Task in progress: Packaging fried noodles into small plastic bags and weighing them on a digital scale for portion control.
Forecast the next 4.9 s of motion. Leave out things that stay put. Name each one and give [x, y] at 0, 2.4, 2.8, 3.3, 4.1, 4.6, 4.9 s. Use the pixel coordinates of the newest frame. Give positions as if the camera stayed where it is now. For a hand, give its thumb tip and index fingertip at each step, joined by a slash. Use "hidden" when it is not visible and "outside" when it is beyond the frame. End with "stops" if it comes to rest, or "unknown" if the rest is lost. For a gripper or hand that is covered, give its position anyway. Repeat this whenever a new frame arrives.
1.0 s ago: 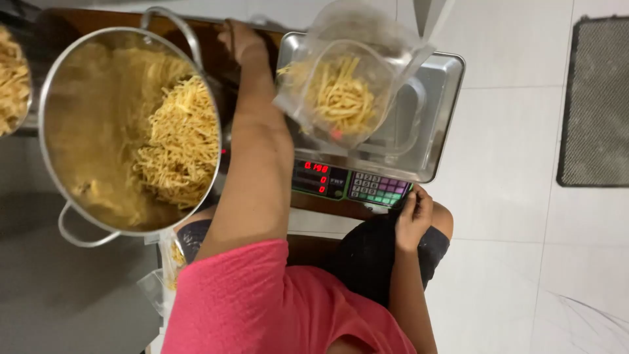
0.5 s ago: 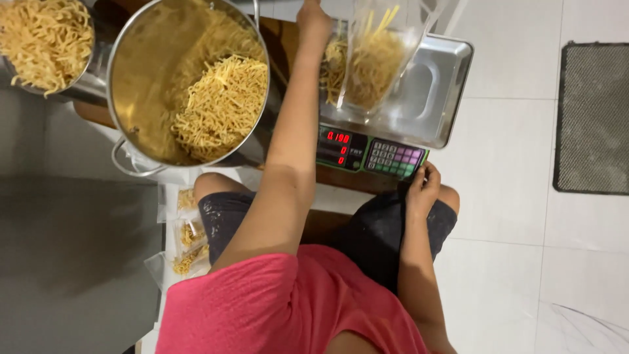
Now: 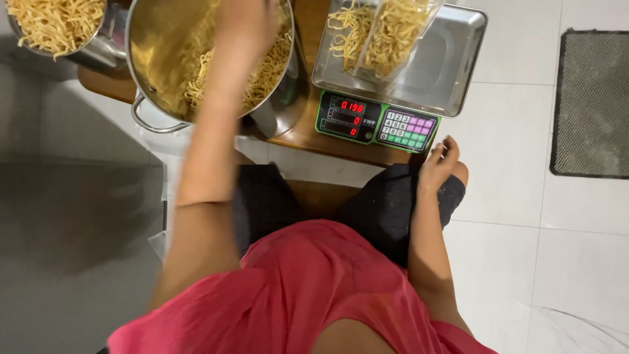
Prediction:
clear plastic bag of fried noodles: [395, 37] hidden [342, 185] [339, 204] [325, 200] stops
right hand: [443, 146]/[449, 136] [455, 138]/[475, 120] [381, 182]/[378, 181] [343, 228]/[346, 206] [319, 213]/[314, 197] [331, 71]/[356, 1] [338, 57]/outside

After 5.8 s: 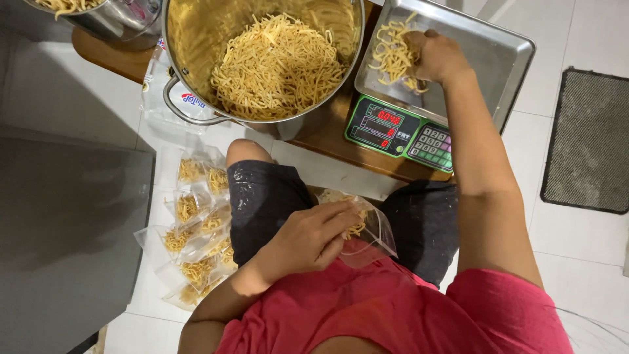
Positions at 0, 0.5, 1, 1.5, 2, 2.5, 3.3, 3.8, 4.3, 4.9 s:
clear plastic bag of fried noodles: [361, 226] [361, 231] [361, 234] [362, 236] [362, 235] [359, 231] [355, 232] [353, 265] [350, 272] [349, 224]
large handful of fried noodles: [397, 54] [400, 66] [416, 60] [440, 49] [456, 49] [454, 56] [377, 203] [355, 260] [355, 274] [348, 213]
left hand: [339, 233]/[360, 219] [340, 237]/[360, 223] [338, 237]/[359, 224] [338, 237]/[359, 224] [339, 236]/[360, 220] [347, 246]/[367, 207] [354, 250]/[361, 203] [357, 278]/[366, 230] [343, 296]/[357, 251] [329, 216]/[351, 191]
right hand: [410, 74]/[406, 36] [423, 81]/[406, 45] [428, 70]/[432, 49] [449, 56]/[450, 40] [464, 47]/[469, 34] [461, 57]/[466, 49] [376, 219]/[376, 185] [359, 279]/[364, 260] [366, 292]/[369, 273] [351, 264]/[358, 244]

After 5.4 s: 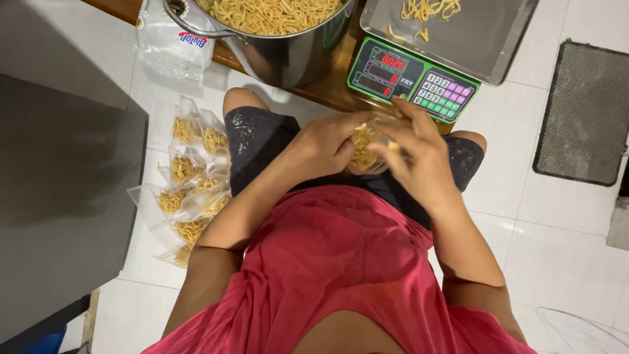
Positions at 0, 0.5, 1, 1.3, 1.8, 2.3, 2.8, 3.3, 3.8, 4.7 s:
clear plastic bag of fried noodles: [368, 148] [372, 143] [379, 157] [372, 159] [371, 151] [370, 156] [371, 157] [370, 151] [367, 164] [366, 158]
small handful of fried noodles: [430, 9] [430, 9] [430, 9] [430, 9] [420, 0] [440, 4] outside [446, 58] [365, 150] hidden
left hand: [352, 141]/[379, 114] [351, 141]/[378, 112] [352, 154]/[384, 130] [351, 158]/[375, 136] [347, 150]/[375, 128] [348, 155]/[371, 132] [347, 155]/[372, 130] [357, 158]/[376, 120] [361, 168]/[380, 126] [341, 145]/[365, 131]
right hand: [369, 144]/[377, 128] [394, 132]/[408, 93] [435, 51]/[473, 4] [415, 22]/outside [430, 16]/outside [442, 17]/[440, 0] outside [433, 64]/[440, 43] [381, 168]/[369, 156] [396, 170]/[395, 173]

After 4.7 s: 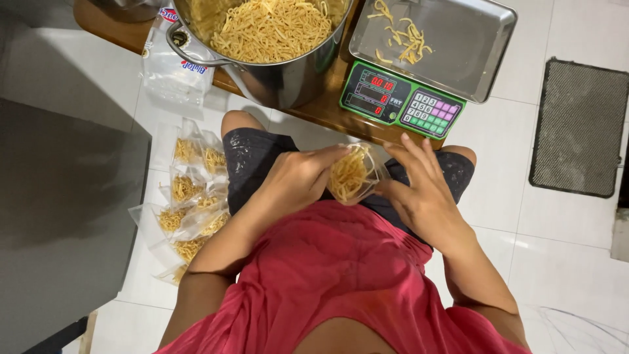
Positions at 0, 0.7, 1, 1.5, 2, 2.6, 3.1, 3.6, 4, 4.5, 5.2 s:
clear plastic bag of fried noodles: [352, 174] [350, 181] [351, 178] [353, 163] [352, 161] [356, 171] [359, 175] [358, 169] [359, 167] [362, 166] [358, 169]
pinch of fried noodles: [412, 44] [412, 44] [412, 44] [412, 44] [412, 44] [412, 44] [412, 44] [405, 42] [419, 42] [423, 39] [355, 149]
left hand: [328, 162]/[350, 148] [342, 182]/[341, 167] [324, 202]/[326, 170] [338, 150]/[331, 145] [334, 151]/[321, 152] [329, 170]/[321, 172] [331, 175]/[332, 173] [326, 166]/[330, 170] [328, 165]/[332, 170] [334, 165]/[337, 167] [338, 165]/[337, 167]
right hand: [380, 185]/[380, 187] [370, 195]/[363, 184] [373, 192]/[372, 181] [373, 185]/[374, 183] [380, 176]/[382, 170] [386, 188]/[381, 188] [417, 73]/[424, 26] [413, 45]/[403, 32] [425, 39]/[419, 31] [422, 46]/[425, 32] [379, 158]/[353, 155]

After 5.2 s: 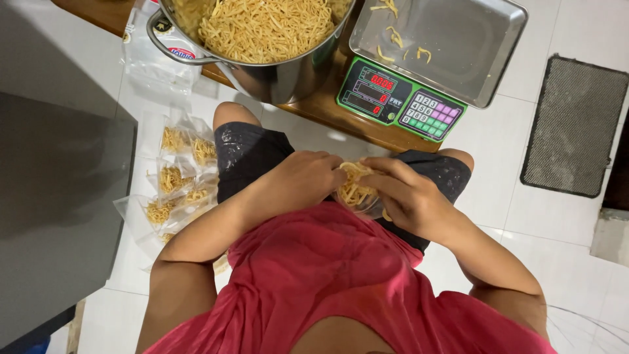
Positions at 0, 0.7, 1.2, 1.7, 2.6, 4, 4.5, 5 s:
clear plastic bag of fried noodles: [357, 188] [363, 187] [365, 181] [366, 176] [366, 178] [359, 175] [368, 179] [369, 180]
few fried noodle strands: [394, 33] [394, 33] [393, 35] [386, 28] [380, 51] [368, 138] hidden hidden
left hand: [336, 183]/[335, 183] [329, 182]/[329, 188] [334, 181]/[341, 179] [334, 173]/[332, 182] [332, 173]/[332, 183] [339, 167]/[341, 171] [337, 175]/[337, 180] [339, 176]/[340, 180]
right hand: [381, 183]/[355, 181] [444, 70]/[440, 61] [415, 38]/[411, 27] [381, 17]/[375, 11] [365, 65]/[386, 56] [354, 168]/[356, 163] [445, 53]/[438, 60] [391, 69]/[394, 47]

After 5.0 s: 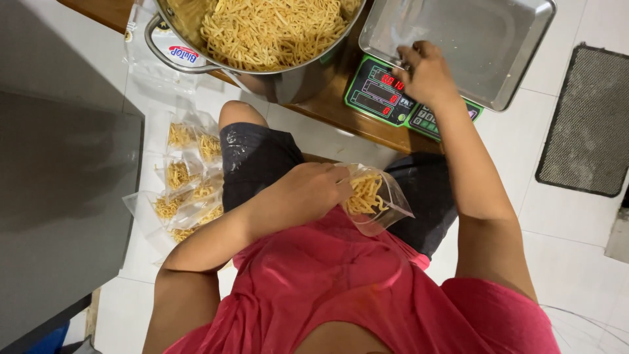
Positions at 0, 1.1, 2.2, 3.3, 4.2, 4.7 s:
clear plastic bag of fried noodles: [371, 196] [372, 196] [364, 205] [346, 218] [346, 209] [346, 204]
left hand: [340, 190]/[341, 194] [338, 190]/[341, 194] [342, 194]/[344, 194] [315, 210]/[311, 210] [320, 191]/[315, 196] [325, 191]/[324, 192]
right hand: [399, 70]/[403, 46] [414, 57]/[406, 57] [371, 204]/[357, 198] [383, 230]/[381, 230] [367, 231]/[375, 227] [366, 223]/[362, 199]

